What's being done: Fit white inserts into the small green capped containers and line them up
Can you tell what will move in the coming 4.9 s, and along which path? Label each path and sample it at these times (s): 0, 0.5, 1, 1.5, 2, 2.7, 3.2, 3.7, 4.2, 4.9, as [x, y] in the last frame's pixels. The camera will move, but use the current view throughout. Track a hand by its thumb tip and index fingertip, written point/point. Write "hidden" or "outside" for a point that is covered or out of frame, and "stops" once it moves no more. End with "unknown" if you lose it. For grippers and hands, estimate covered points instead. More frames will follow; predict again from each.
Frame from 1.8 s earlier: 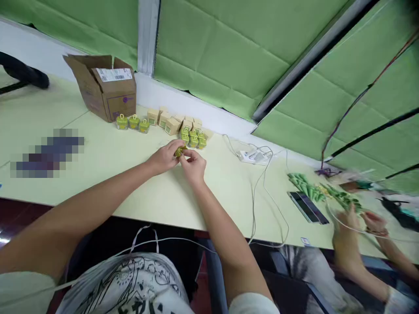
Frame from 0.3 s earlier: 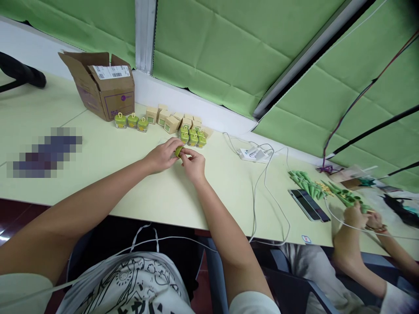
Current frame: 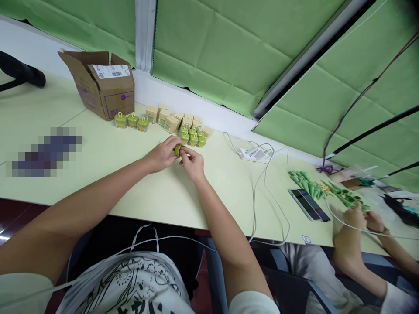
left hand: [175, 156]/[183, 147] [177, 156]/[182, 147] [177, 155]/[182, 147] [176, 156]/[182, 149] [178, 156]/[182, 149] [180, 156]/[185, 146] stops
right hand: [181, 151]/[177, 148] [183, 150]/[178, 147] [181, 149]/[178, 148] [180, 150]/[178, 150] [182, 149]/[184, 150] stops

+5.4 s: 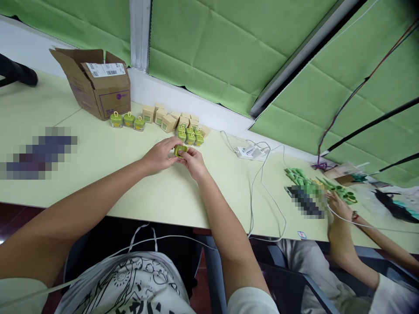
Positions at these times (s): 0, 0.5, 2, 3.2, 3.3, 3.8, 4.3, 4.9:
green container cap with loop: [180, 151] [181, 152] [167, 139] [171, 146] stops
left hand: [178, 157]/[183, 146] [179, 158]/[185, 147] [169, 145]/[167, 134] [172, 153]/[175, 142] [172, 153]/[176, 143] stops
right hand: [177, 150]/[182, 151] [179, 149]/[182, 152] [185, 144]/[183, 147] [181, 146]/[181, 145] stops

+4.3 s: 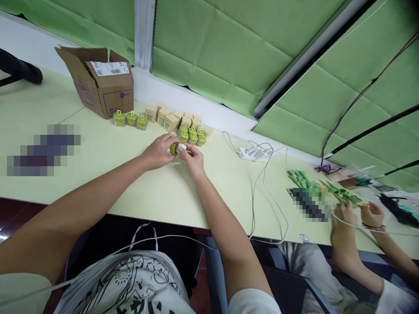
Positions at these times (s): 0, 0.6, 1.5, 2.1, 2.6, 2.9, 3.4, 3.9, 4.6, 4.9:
left hand: [175, 153]/[180, 145] [175, 153]/[181, 144] [175, 153]/[180, 146] [173, 152]/[180, 143] [176, 153]/[183, 142] [182, 148]/[181, 135] [181, 148]/[180, 137] [181, 149]/[181, 140] stops
right hand: [179, 147]/[181, 144] [180, 146]/[181, 143] [178, 148]/[179, 144] [181, 146]/[182, 143] [181, 147]/[181, 143] [184, 145]/[184, 142] [184, 146]/[183, 141] [182, 147]/[182, 141] [188, 144]/[188, 143] [190, 144]/[187, 144]

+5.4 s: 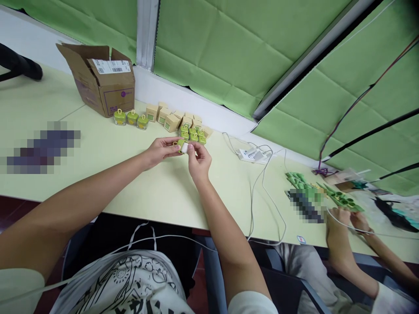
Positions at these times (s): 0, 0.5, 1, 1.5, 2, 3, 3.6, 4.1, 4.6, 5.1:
white insert: [185, 147] [185, 147] [185, 147] [185, 148] [183, 145] [179, 140] [179, 140] [179, 146] stops
left hand: [182, 148]/[184, 139] [182, 146]/[184, 139] [182, 147]/[185, 139] [182, 147]/[186, 140] [178, 144]/[182, 137] [176, 139]/[179, 135] [175, 139]/[178, 135] [174, 142]/[182, 141] stops
right hand: [191, 145]/[188, 144] [191, 146]/[188, 143] [191, 146]/[187, 143] [189, 146]/[191, 143] [185, 146]/[190, 142] [186, 147]/[191, 143] [189, 144]/[190, 144] [182, 149]/[182, 144] stops

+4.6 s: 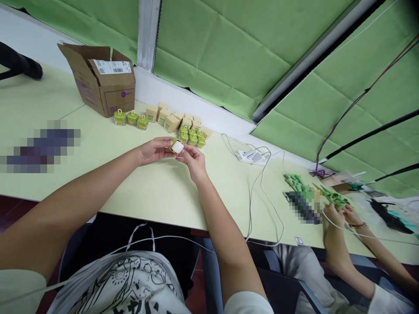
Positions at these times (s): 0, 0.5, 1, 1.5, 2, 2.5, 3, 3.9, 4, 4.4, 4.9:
green container cap with loop: [175, 145] [178, 146] [176, 144] [176, 148] [180, 153] [187, 152] [187, 152] [179, 154] [179, 154] [177, 156] [176, 156]
white insert: [177, 147] [180, 149] [178, 146] [180, 149] [181, 152] [183, 155] [182, 155] hidden hidden hidden hidden
clear container base: hidden hidden hidden hidden hidden hidden [164, 142] [174, 157] stops
left hand: [174, 143]/[180, 142] [176, 145]/[182, 143] [175, 142]/[179, 142] [180, 153]/[179, 144] [182, 161]/[184, 150] [181, 157]/[183, 147] [163, 149]/[166, 132] [177, 164]/[182, 151] stops
right hand: [181, 149]/[182, 147] [182, 149]/[183, 147] [183, 149]/[183, 147] [185, 147]/[186, 144] [184, 146]/[185, 150] [191, 145]/[191, 149] [192, 146]/[192, 149] [185, 148]/[184, 150] [184, 148]/[183, 150] [181, 150]/[180, 152] [179, 152]/[179, 153]

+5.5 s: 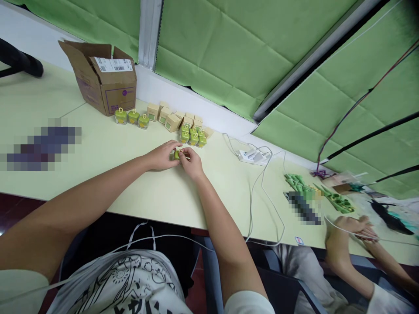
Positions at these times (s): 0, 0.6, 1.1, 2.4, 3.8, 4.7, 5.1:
green container cap with loop: [176, 154] [175, 152] [161, 139] [130, 121] stops
clear container base: [173, 156] [172, 154] [160, 142] [129, 126] stops
small green capped container: [185, 137] [185, 137] [185, 137] [185, 137] [185, 148] [181, 147] [180, 147]
left hand: [179, 161]/[183, 147] [177, 157]/[179, 153] [166, 142]/[164, 140] [172, 153]/[175, 155] [175, 159]/[178, 142] [180, 152]/[185, 143] [177, 150]/[184, 144]
right hand: [179, 152]/[179, 153] [179, 152]/[181, 153] [178, 153]/[180, 153] [187, 148]/[192, 140] [192, 143]/[191, 144] [181, 149]/[183, 144] [181, 151]/[180, 140]

